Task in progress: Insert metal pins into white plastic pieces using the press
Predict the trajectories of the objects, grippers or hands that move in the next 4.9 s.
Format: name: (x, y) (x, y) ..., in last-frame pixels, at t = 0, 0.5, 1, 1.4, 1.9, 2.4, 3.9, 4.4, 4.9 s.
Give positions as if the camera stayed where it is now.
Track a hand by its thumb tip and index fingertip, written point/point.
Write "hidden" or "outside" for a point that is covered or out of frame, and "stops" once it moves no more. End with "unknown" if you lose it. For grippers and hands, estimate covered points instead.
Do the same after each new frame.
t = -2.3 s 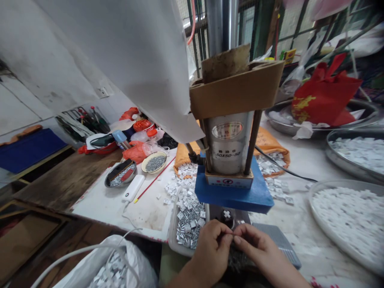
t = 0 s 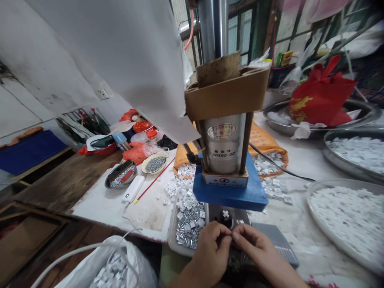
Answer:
small metal pin: (232, 234) (232, 234) (232, 234) (232, 234) (232, 235) (233, 235) (232, 235) (224, 227) (230, 230)
left hand: (224, 238)/(231, 240) (225, 239)/(232, 241) (226, 240)/(232, 241) (226, 240)/(232, 240) (226, 241)/(232, 240) (224, 239)/(232, 240) (224, 236)/(229, 241) (218, 229)/(222, 231) (225, 233)/(232, 240)
right hand: (231, 232)/(235, 243) (232, 231)/(236, 243) (232, 232)/(236, 244) (232, 232)/(235, 243) (232, 232)/(237, 244) (234, 234)/(234, 238) (250, 192)/(246, 192) (253, 193)/(248, 192) (236, 224)/(230, 220)

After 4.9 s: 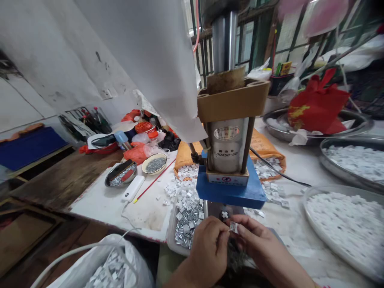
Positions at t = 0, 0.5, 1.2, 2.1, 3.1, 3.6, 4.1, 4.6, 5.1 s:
white square plastic piece: (234, 227) (232, 229) (231, 234) (225, 211) (226, 212) (226, 213) (219, 208) hidden hidden
left hand: (224, 232)/(231, 239) (224, 233)/(230, 238) (234, 243)/(228, 231) (218, 213)/(224, 214) (221, 217)/(230, 218) (221, 214)/(224, 214) (214, 210)/(216, 210) (191, 240)/(195, 243) (195, 232)/(202, 232)
right hand: (235, 224)/(229, 221) (233, 226)/(227, 222) (234, 231)/(226, 229) (228, 215)/(226, 212) (256, 248)/(253, 245) (238, 225)/(234, 219) (227, 217)/(224, 211) (225, 244)/(224, 248) (232, 245)/(225, 247)

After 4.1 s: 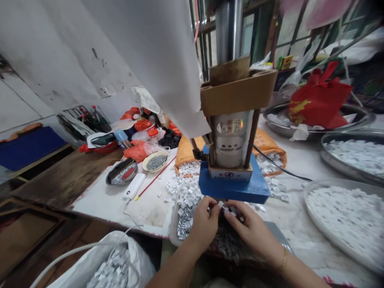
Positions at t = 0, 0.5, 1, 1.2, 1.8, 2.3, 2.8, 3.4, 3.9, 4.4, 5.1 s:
left hand: (215, 207)/(218, 207) (193, 236)/(197, 239) (197, 228)/(204, 228) (197, 223)/(205, 223) (219, 232)/(227, 236) (223, 239)/(231, 239) (224, 238)/(232, 240) (223, 242)/(229, 243) stops
right hand: (229, 213)/(226, 207) (227, 240)/(226, 243) (234, 241)/(227, 242) (231, 236)/(224, 233) (228, 236)/(227, 228) (228, 239)/(225, 236) (227, 238)/(226, 235) (228, 238)/(226, 236) (228, 236)/(227, 237) (228, 236)/(229, 241) (228, 235)/(231, 244)

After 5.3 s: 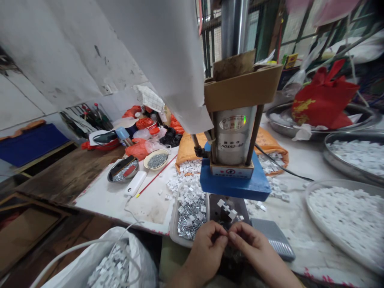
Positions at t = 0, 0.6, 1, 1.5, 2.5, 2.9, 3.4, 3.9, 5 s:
small metal pin: (228, 233) (228, 233) (228, 233) (228, 232) (229, 231) (217, 226) (231, 227) (227, 228) hidden
white square plastic piece: hidden hidden hidden hidden hidden hidden (250, 210) (229, 222) (227, 209)
left hand: (223, 238)/(228, 241) (223, 240)/(227, 241) (223, 241)/(228, 241) (224, 234)/(225, 233) (227, 233)/(233, 239) (212, 226)/(216, 228) (224, 228)/(230, 232) (221, 231)/(230, 233) (221, 215)/(227, 214)
right hand: (228, 231)/(230, 240) (229, 232)/(231, 241) (228, 231)/(231, 241) (229, 231)/(227, 232) (230, 227)/(234, 244) (259, 206)/(259, 212) (251, 210)/(252, 215) (232, 221)/(230, 219) (238, 214)/(237, 211)

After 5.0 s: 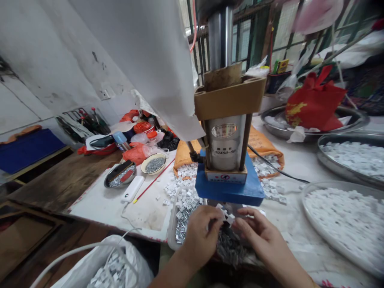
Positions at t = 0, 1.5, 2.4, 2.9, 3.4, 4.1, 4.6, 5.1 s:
white square plastic piece: (224, 214) (225, 208) (222, 208) (220, 208) (217, 207) hidden hidden hidden
left hand: (219, 220)/(225, 219) (219, 210)/(224, 210) (220, 213)/(224, 218) (216, 200)/(223, 205) (214, 212)/(219, 206) (194, 233)/(201, 234) (197, 233)/(202, 235) (217, 237)/(222, 237)
right hand: (235, 218)/(234, 215) (224, 213)/(222, 213) (262, 251)/(264, 247) (225, 212)/(221, 208) (225, 200)/(223, 208) (220, 209)/(221, 215) (225, 232)/(220, 232) (227, 239)/(228, 239)

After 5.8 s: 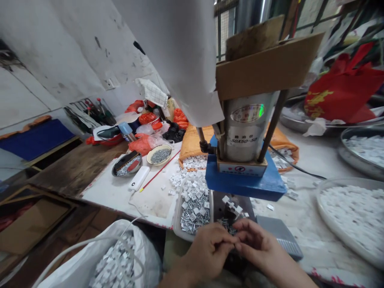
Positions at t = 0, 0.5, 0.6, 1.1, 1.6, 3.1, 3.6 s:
white square plastic piece: hidden hidden hidden (210, 217) (234, 225) (234, 205) (236, 208)
left hand: (234, 246)/(242, 248) (178, 205)/(182, 208) (180, 206)/(184, 209) (203, 217)/(209, 222) (228, 232)/(241, 223) (227, 207)/(235, 210) (231, 211)/(235, 212)
right hand: (233, 244)/(233, 231) (227, 232)/(227, 231) (228, 233)/(227, 234) (224, 224)/(220, 222) (234, 222)/(226, 223) (272, 249)/(274, 247) (249, 225)/(244, 206)

